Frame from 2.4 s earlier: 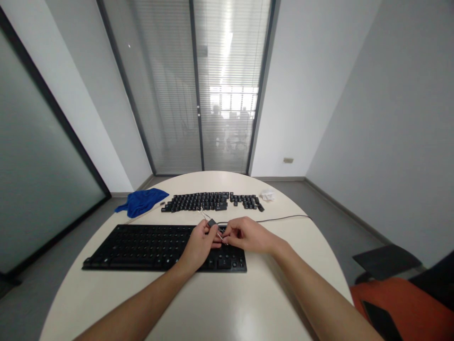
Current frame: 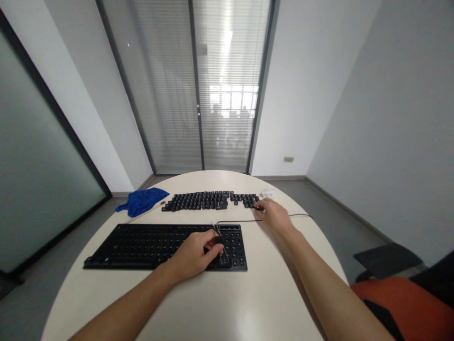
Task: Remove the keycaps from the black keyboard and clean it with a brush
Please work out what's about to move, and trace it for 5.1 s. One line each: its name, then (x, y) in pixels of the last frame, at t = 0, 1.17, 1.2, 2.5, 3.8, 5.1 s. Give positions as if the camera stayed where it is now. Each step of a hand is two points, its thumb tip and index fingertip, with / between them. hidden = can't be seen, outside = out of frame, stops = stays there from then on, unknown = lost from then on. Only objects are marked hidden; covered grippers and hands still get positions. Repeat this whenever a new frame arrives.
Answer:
wire keycap puller: (219, 239) (208, 250) (205, 248) (209, 244) (224, 251) (213, 238)
wide black keycap: (224, 261) (224, 261) (224, 261) (224, 261) (224, 261) (223, 248)
left hand: (222, 246)/(223, 249) (219, 258)/(217, 252) (219, 256)/(216, 252) (216, 257)/(216, 250) (228, 266)/(229, 260) (221, 246)/(222, 238)
right hand: (258, 211)/(255, 207) (224, 243)/(217, 234) (224, 242)/(217, 233) (227, 240)/(226, 243) (230, 244)/(225, 245) (227, 253)/(224, 248)

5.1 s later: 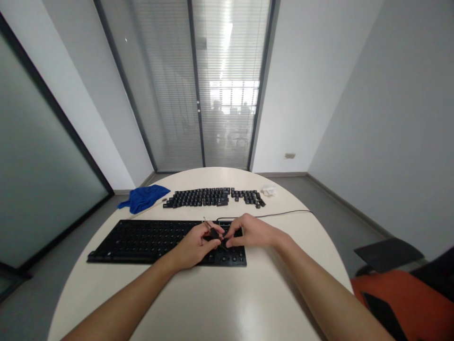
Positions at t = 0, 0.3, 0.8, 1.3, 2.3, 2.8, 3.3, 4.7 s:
black keyboard: (171, 242) (171, 242) (171, 242) (171, 242) (171, 242) (171, 242) (180, 242) (182, 242)
wire keycap puller: (214, 233) (211, 227) (212, 228) (213, 228) (204, 232) (208, 239) (218, 247) (202, 219)
wide black keycap: (224, 242) (231, 227) (249, 203) (253, 205) (249, 205) stops
left hand: (222, 240)/(223, 233) (222, 233)/(222, 227) (223, 234)/(221, 228) (223, 235)/(221, 228) (210, 240)/(211, 238) (213, 248)/(213, 248) (218, 254)/(218, 255) (214, 220)/(208, 221)
right hand: (229, 248)/(225, 243) (235, 229)/(231, 227) (255, 206)/(250, 201) (257, 208)/(253, 204) (230, 226)/(224, 222) (225, 245)/(215, 234) (231, 246)/(223, 236) (226, 239)/(220, 231)

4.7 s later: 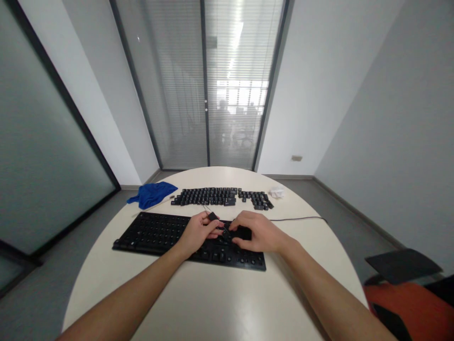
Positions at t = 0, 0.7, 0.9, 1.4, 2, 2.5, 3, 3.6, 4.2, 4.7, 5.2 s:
wire keycap puller: (213, 218) (214, 219) (214, 219) (214, 220) (215, 221) (217, 223) (219, 237) (220, 238) (215, 230) (214, 224) (214, 224)
small black keycap: (228, 233) (230, 222) (245, 209) (250, 206) stops
small black keycap: hidden hidden hidden hidden hidden hidden hidden hidden (221, 249) (221, 238) (245, 213)
left hand: (224, 220)/(218, 220) (226, 222)/(220, 222) (226, 222)/(220, 223) (226, 223)/(221, 224) (228, 225)/(221, 224) (227, 228)/(223, 226) (225, 248)/(223, 244) (226, 248)/(224, 246) (226, 240)/(220, 237) (225, 231)/(219, 229) (225, 230)/(218, 228)
right hand: (236, 240)/(231, 231) (233, 223)/(230, 222) (246, 209)/(244, 209) (251, 209)/(247, 206) (251, 207)/(250, 210) (252, 206)/(251, 209) (240, 219)/(237, 219) (230, 242)/(235, 243) (223, 258)/(227, 253) (223, 239)/(222, 237) (247, 210)/(248, 212)

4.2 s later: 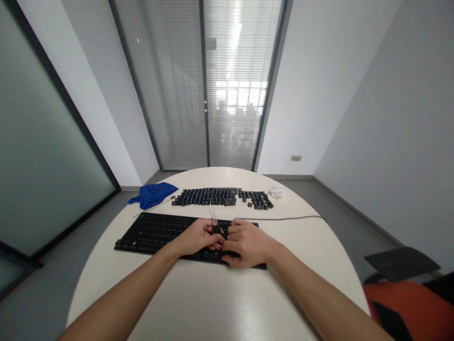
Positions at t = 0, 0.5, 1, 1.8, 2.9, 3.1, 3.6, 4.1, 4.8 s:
wire keycap puller: (216, 229) (215, 223) (215, 223) (213, 224) (214, 224) (214, 225) (215, 236) (216, 241) (211, 227)
small black keycap: (222, 248) (222, 238) (245, 213) (244, 204) stops
left hand: (227, 239)/(221, 236) (226, 230)/(220, 228) (226, 229)/(219, 228) (225, 229)/(219, 228) (226, 230)/(220, 229) (225, 232)/(219, 229) (218, 245)/(218, 243) (219, 249)/(216, 248) (219, 236)/(215, 233)
right hand: (224, 256)/(228, 252) (224, 238)/(223, 237) (247, 210)/(248, 212) (247, 206)/(243, 201) (249, 205)/(245, 202) (249, 205)/(245, 201) (245, 208)/(244, 205) (232, 233)/(233, 233) (220, 254)/(217, 252)

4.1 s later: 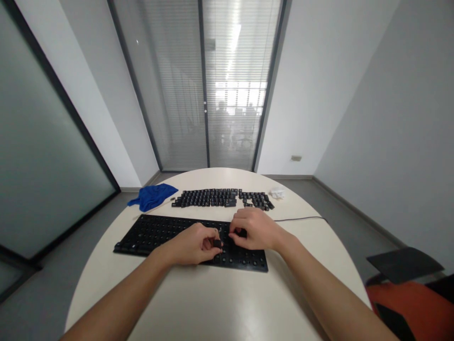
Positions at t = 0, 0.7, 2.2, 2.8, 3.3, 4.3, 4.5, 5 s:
wire keycap puller: (217, 243) (211, 230) (208, 217) stops
small black keycap: hidden (215, 250) (237, 216) (240, 214) (240, 205) stops
left hand: (219, 252)/(217, 250) (220, 239)/(215, 236) (220, 218)/(213, 221) stops
right hand: (233, 235)/(234, 236) (221, 257)/(218, 255) (238, 212)/(238, 214) (244, 216)/(241, 212) (245, 206)/(240, 204) (244, 205)/(240, 203) (244, 205)/(241, 203) (245, 203)/(243, 199)

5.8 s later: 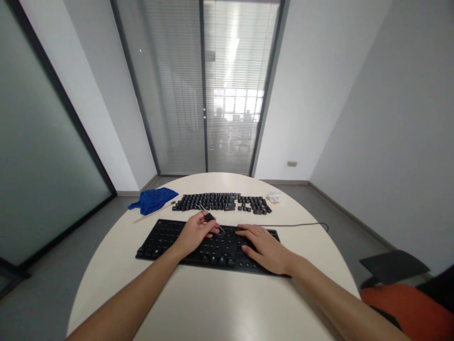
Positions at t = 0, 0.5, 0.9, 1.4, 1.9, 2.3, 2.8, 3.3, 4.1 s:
black keyboard: (214, 246) (226, 245) (244, 246) (259, 246) (261, 240) stops
wire keycap puller: (209, 218) (215, 223) (204, 213) (204, 220) (212, 225) (218, 228) (218, 228) (212, 234) (206, 235)
left hand: (219, 221)/(215, 221) (223, 228)/(221, 226) (212, 217)/(210, 216) (210, 225)/(208, 227) (210, 229)/(209, 231) (210, 227)/(213, 216) (211, 222)/(214, 222) (201, 236)/(208, 226) (202, 237)/(206, 230)
right hand: (244, 247)/(235, 235) (233, 244)/(231, 228) (242, 252)/(234, 232) (233, 242)/(229, 227) (208, 237)/(210, 241) (217, 237)/(221, 242) (213, 234)/(213, 233) (207, 238)/(201, 239) (201, 247)/(200, 245)

